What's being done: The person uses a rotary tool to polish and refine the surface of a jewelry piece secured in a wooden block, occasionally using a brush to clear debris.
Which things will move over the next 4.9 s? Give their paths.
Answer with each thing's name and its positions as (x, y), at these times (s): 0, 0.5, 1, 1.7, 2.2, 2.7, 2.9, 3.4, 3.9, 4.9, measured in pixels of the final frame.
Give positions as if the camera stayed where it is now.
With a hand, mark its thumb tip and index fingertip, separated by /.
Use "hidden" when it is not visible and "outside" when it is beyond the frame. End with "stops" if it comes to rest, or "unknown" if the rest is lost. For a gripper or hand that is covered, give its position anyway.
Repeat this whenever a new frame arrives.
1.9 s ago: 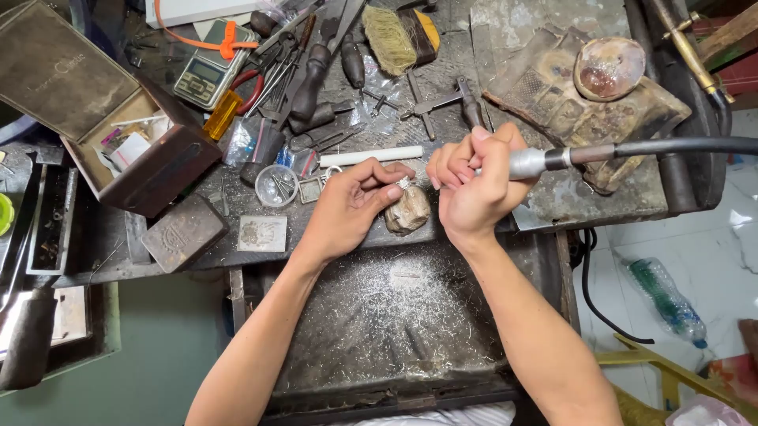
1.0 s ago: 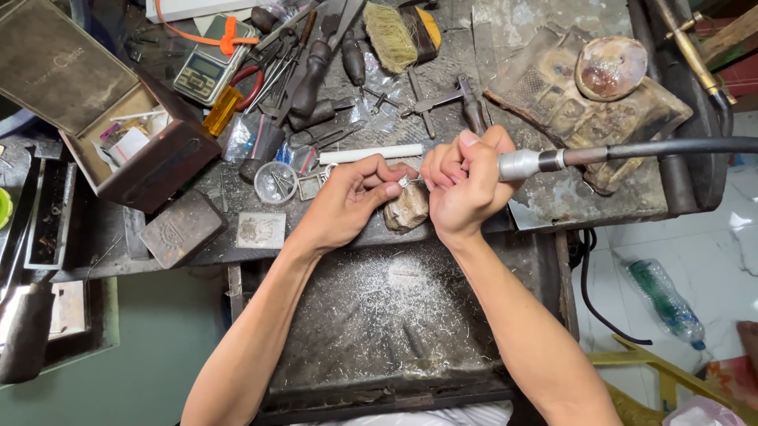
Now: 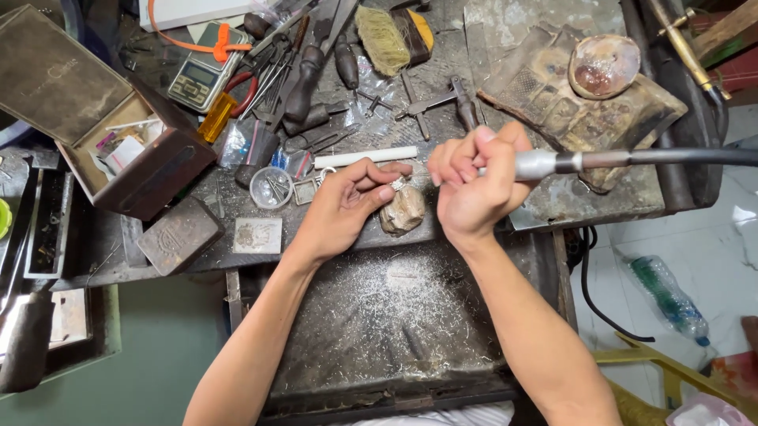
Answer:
silver rotary tool handpiece: (523, 166) (509, 149) (505, 145) (511, 167) (511, 167) (507, 169) (510, 168) (509, 167) (501, 165) (500, 165)
right hand: (479, 130)/(486, 163) (484, 107)/(478, 143) (484, 104)/(474, 137) (469, 131)/(474, 166) (468, 130)/(473, 167) (463, 132)/(468, 169) (467, 132)/(474, 167) (464, 131)/(472, 166) (456, 130)/(464, 167) (453, 131)/(464, 165)

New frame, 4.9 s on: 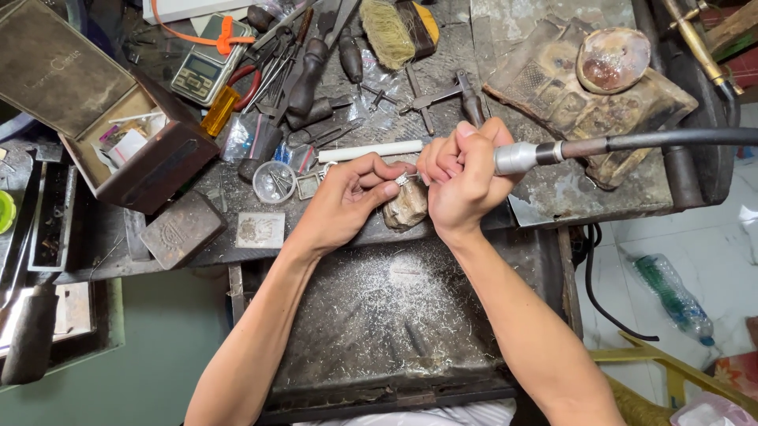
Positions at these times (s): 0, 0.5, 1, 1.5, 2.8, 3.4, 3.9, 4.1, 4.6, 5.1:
silver rotary tool handpiece: (507, 160) (505, 160) (505, 156) (520, 163) (529, 146) (520, 156) (510, 160) stops
right hand: (459, 125)/(470, 160) (456, 125)/(466, 161) (453, 126)/(465, 158) (476, 121)/(479, 160) (518, 89)/(497, 137) (476, 117)/(481, 156) (462, 125)/(471, 162) (461, 124)/(471, 161) (457, 128)/(469, 162) (455, 128)/(467, 162)

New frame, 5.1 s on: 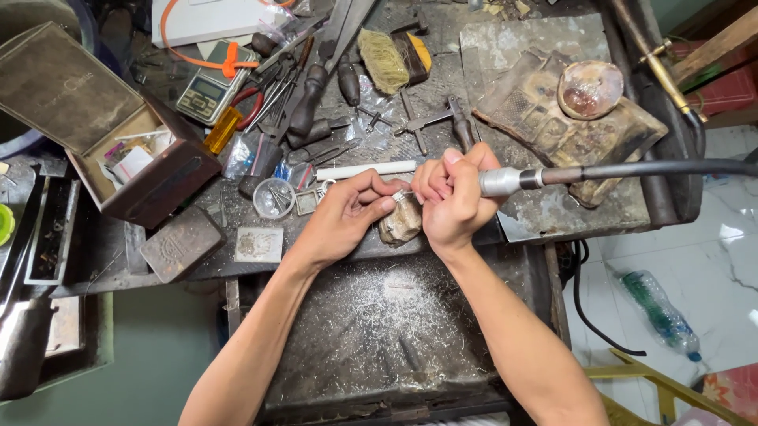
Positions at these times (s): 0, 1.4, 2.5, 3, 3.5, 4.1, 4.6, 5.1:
silver rotary tool handpiece: (493, 183) (521, 171) (484, 189) (483, 184) (483, 183) (554, 178) (556, 166) (489, 185)
right hand: (446, 150)/(457, 182) (490, 133)/(490, 169) (441, 158)/(451, 187) (438, 155)/(451, 184) (436, 154)/(449, 184) (530, 137)/(526, 167) (584, 128)/(551, 153) (483, 179)/(479, 174)

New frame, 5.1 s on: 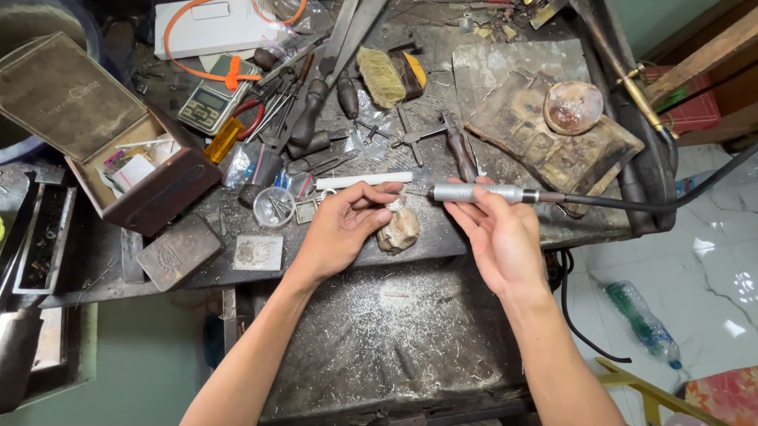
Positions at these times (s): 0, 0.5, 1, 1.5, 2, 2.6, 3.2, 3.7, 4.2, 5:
silver rotary tool handpiece: (483, 194) (467, 209) (467, 209) (467, 209) (467, 209) (468, 210) (471, 207) (523, 259) (506, 198) (482, 178)
right hand: (476, 189)/(472, 184) (486, 231)/(478, 232) (452, 89)/(450, 54) (465, 91)/(448, 65) (433, 293)/(428, 290) (464, 226)/(469, 206) (468, 217)/(468, 202) (520, 241)/(544, 249) (475, 182)/(518, 175) (456, 166)/(494, 161)

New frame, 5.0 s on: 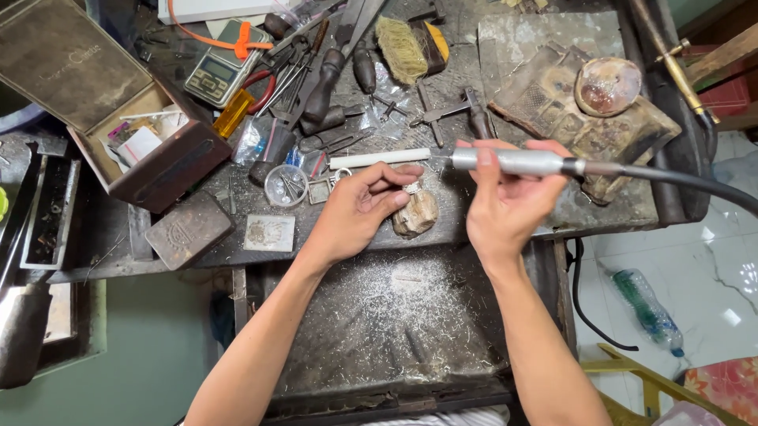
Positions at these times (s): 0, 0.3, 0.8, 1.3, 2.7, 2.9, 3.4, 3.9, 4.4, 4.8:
silver rotary tool handpiece: (516, 162) (515, 183) (506, 182) (505, 180) (506, 190) stops
right hand: (482, 148)/(524, 144) (476, 171)/(521, 162) (463, 173)/(500, 163) (459, 176)/(490, 165) (476, 179)/(497, 174) (467, 180)/(497, 171) (452, 180)/(477, 169) (464, 184)/(483, 175) (475, 182)/(494, 176) (454, 180)/(473, 170)

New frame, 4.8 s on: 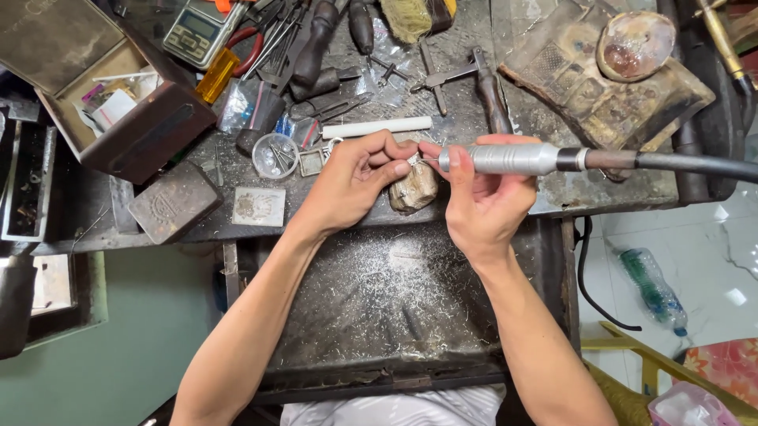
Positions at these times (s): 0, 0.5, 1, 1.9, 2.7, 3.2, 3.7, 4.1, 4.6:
silver rotary tool handpiece: (508, 160) (508, 156) (506, 160) (511, 158) (509, 152) (510, 156) (497, 150) (512, 153) (500, 158)
right hand: (455, 149)/(476, 138) (447, 149)/(457, 142) (441, 148)/(454, 143) (453, 145)/(459, 137) (448, 144)/(452, 138) (452, 144)/(456, 139) (438, 143)/(448, 138) (449, 145)/(453, 140) (442, 150)/(450, 144)

